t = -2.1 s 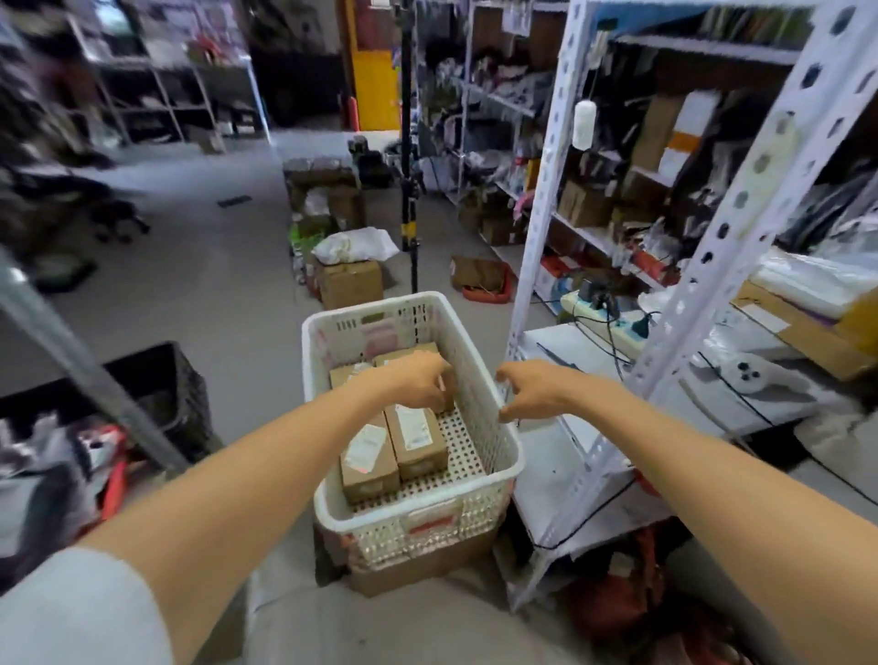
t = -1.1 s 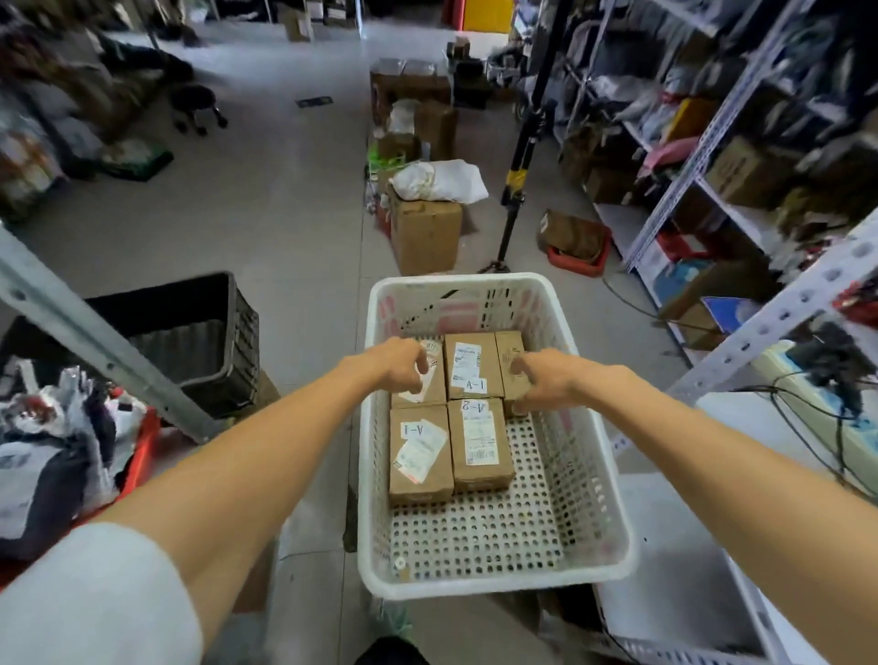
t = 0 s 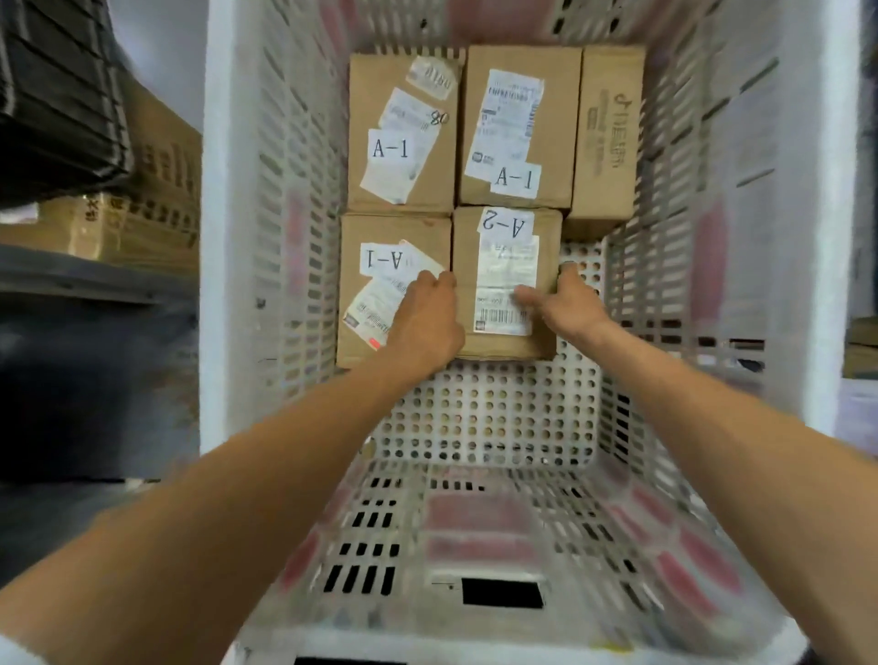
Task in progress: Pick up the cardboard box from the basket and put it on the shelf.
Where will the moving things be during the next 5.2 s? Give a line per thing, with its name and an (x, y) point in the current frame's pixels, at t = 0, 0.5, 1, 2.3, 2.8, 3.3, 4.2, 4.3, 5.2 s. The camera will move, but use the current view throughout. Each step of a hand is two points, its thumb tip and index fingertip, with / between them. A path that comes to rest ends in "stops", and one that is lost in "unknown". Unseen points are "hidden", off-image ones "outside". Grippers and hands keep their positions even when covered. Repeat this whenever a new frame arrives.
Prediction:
cardboard box labeled A-2: (506, 282) (535, 334) (533, 336) hidden hidden hidden hidden hidden hidden
left hand: (447, 324)/(452, 282) (503, 372)/(480, 297) (531, 375)/(480, 295) unknown
right hand: (516, 289)/(550, 273) (553, 355)/(581, 319) (532, 370)/(576, 306) unknown

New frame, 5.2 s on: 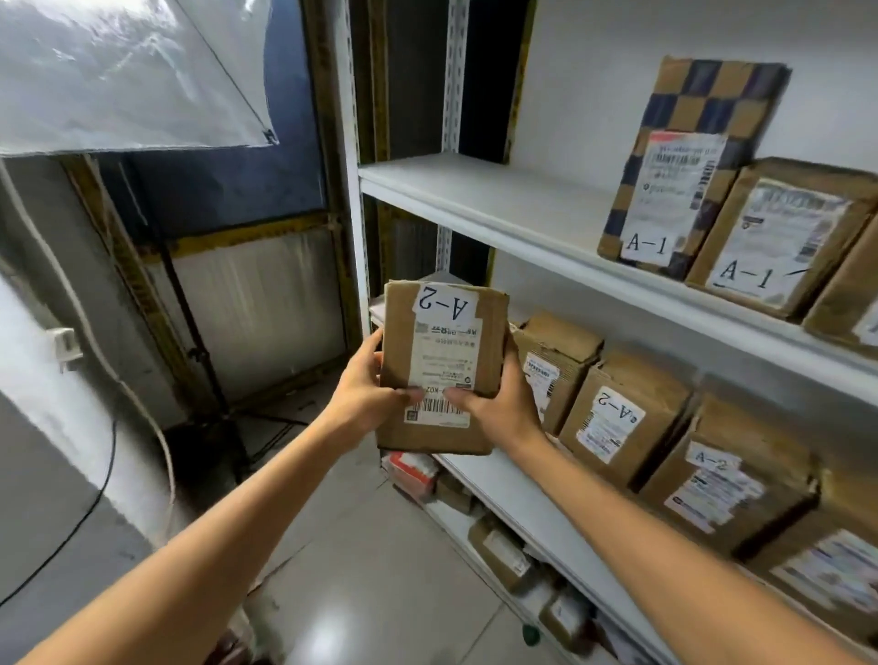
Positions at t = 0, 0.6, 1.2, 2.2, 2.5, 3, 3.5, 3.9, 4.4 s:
cardboard box labeled A-2: (442, 366) (429, 314) (422, 298) (447, 300) (448, 303) (448, 303) hidden hidden hidden
left hand: (422, 397)/(402, 328) (416, 322)/(406, 290) (411, 286)/(408, 274) (416, 318)/(418, 293) (352, 308)/(361, 294) (255, 397)/(242, 378) outside unknown
right hand: (447, 391)/(481, 343) (430, 326)/(461, 304) (425, 300)/(454, 288) (431, 309)/(447, 275) (382, 311)/(384, 294) (292, 375)/(289, 357) outside unknown

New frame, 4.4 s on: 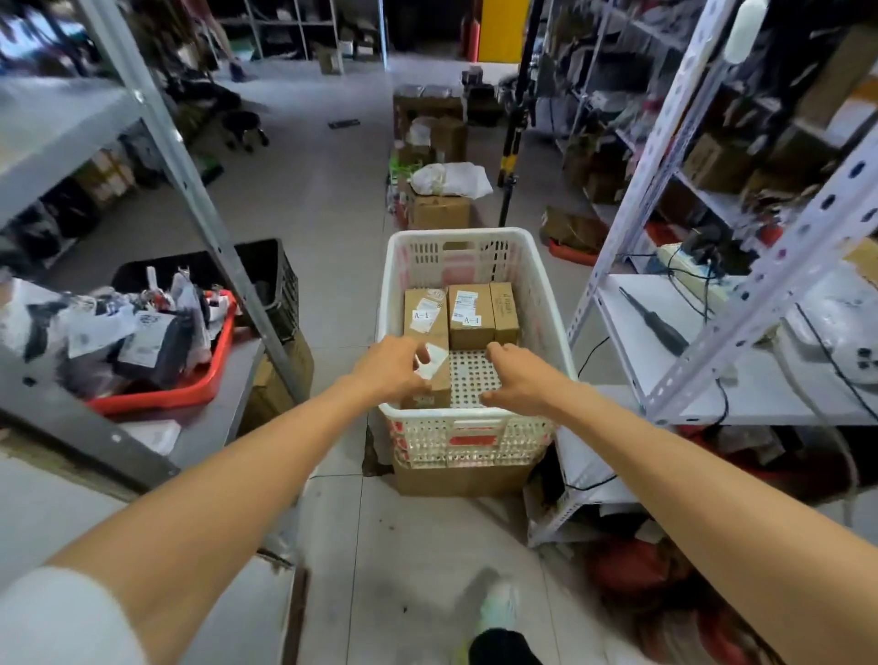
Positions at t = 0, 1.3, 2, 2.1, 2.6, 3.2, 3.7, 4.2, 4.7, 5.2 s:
cardboard box labeled A-1: (429, 370) (429, 370) (441, 366) (451, 370) (468, 377) (458, 301) (481, 84) (544, 44) (678, 275) hidden
left hand: (434, 386)/(429, 359) (434, 333)/(429, 324) (433, 377)/(424, 352) (440, 380)/(424, 352) (462, 385)/(440, 364) (449, 312)/(431, 284) (467, 109)/(448, 48) (516, 99)/outside (616, 315)/(636, 160) outside
right hand: (477, 396)/(491, 368) (450, 338)/(454, 326) (446, 370)/(457, 362) (457, 375)/(468, 365) (470, 390)/(485, 369) (462, 315)/(479, 292) (478, 118)/(521, 62) (539, 102)/outside (668, 347)/(846, 221) unknown

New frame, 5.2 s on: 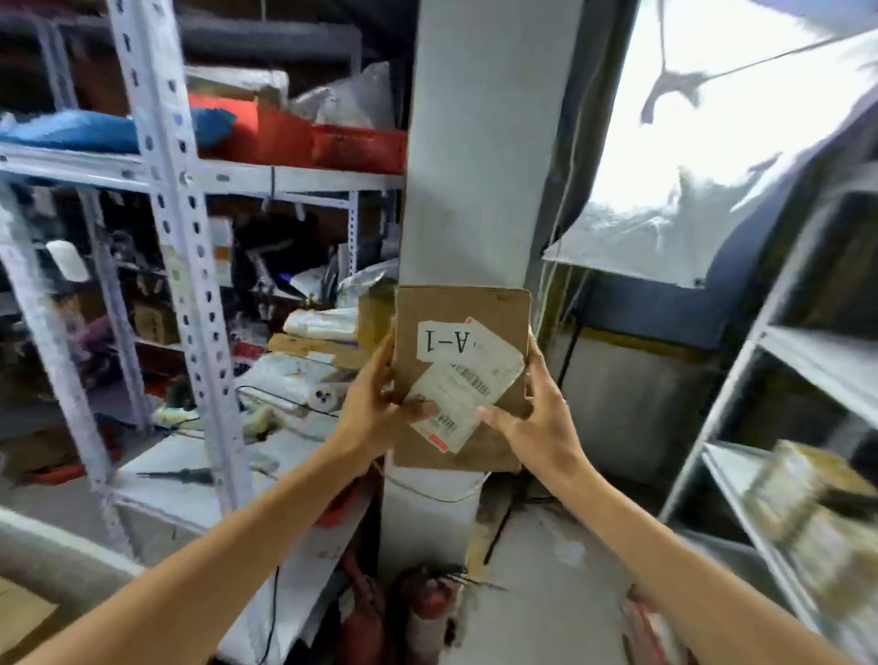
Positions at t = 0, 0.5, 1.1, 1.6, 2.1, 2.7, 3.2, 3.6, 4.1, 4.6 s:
cardboard box labeled A-1: (461, 377) (679, 343) outside outside outside outside outside hidden hidden hidden
left hand: (435, 413)/(409, 330) (649, 368)/(643, 298) (867, 360)/outside outside outside outside (739, 375)/(751, 363) (545, 406)/(541, 396) (287, 537)/(271, 523) outside
right hand: (479, 408)/(518, 326) (694, 377)/(768, 318) outside outside outside outside (788, 383)/(796, 372) (583, 401)/(583, 388) (339, 511)/(337, 493) outside/(70, 646)

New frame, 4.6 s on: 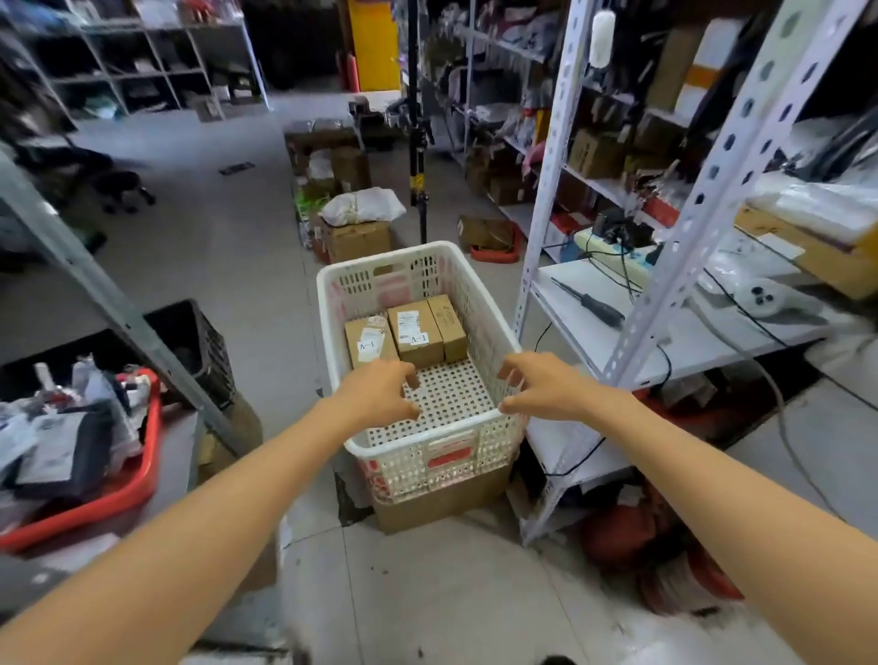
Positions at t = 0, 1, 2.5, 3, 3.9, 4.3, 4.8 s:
narrow cardboard box labeled A-2: (447, 328) (447, 328) (451, 355) (415, 264) (575, 371) outside hidden
left hand: (423, 408)/(417, 384) (403, 324)/(397, 318) (416, 357)/(412, 355) (396, 276)/(391, 250) (503, 372)/(501, 342) (771, 444)/(768, 407) outside
right hand: (497, 400)/(495, 373) (452, 322)/(451, 317) (452, 359)/(465, 334) (420, 284)/(436, 261) (583, 399)/(617, 335) outside unknown

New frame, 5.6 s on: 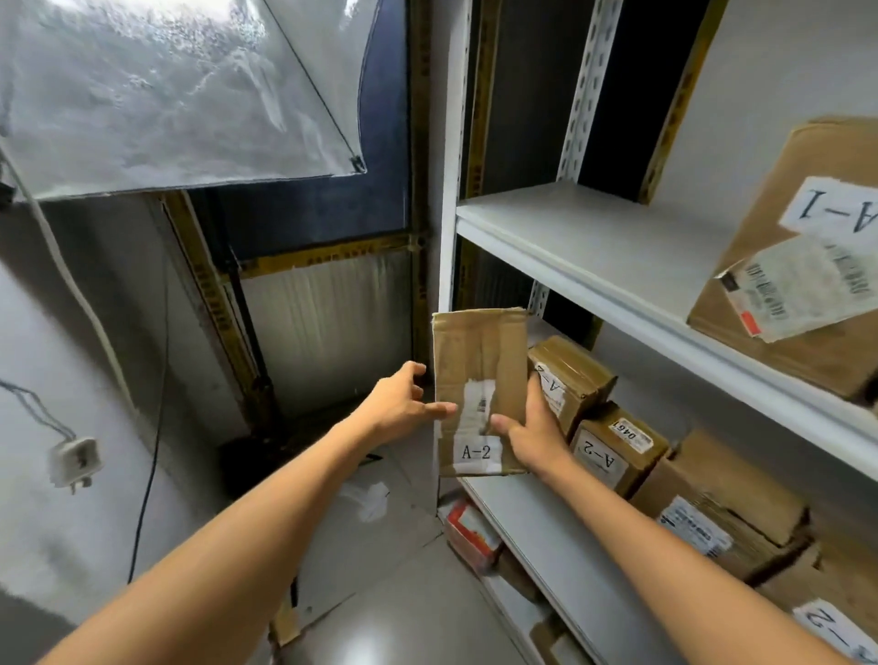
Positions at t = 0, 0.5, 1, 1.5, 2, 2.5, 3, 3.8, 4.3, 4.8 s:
narrow cardboard box labeled A-2: (480, 392) (446, 338) (492, 335) (504, 344) (506, 333) hidden hidden hidden hidden hidden
left hand: (456, 405)/(426, 367) (437, 352)/(429, 336) (467, 348)/(469, 337) (484, 362)/(483, 337) (402, 375)/(397, 354) outside unknown
right hand: (483, 412)/(519, 362) (469, 392)/(505, 356) (502, 445)/(521, 421) (489, 430)/(510, 407) (428, 393)/(430, 358) outside/(157, 640) unknown

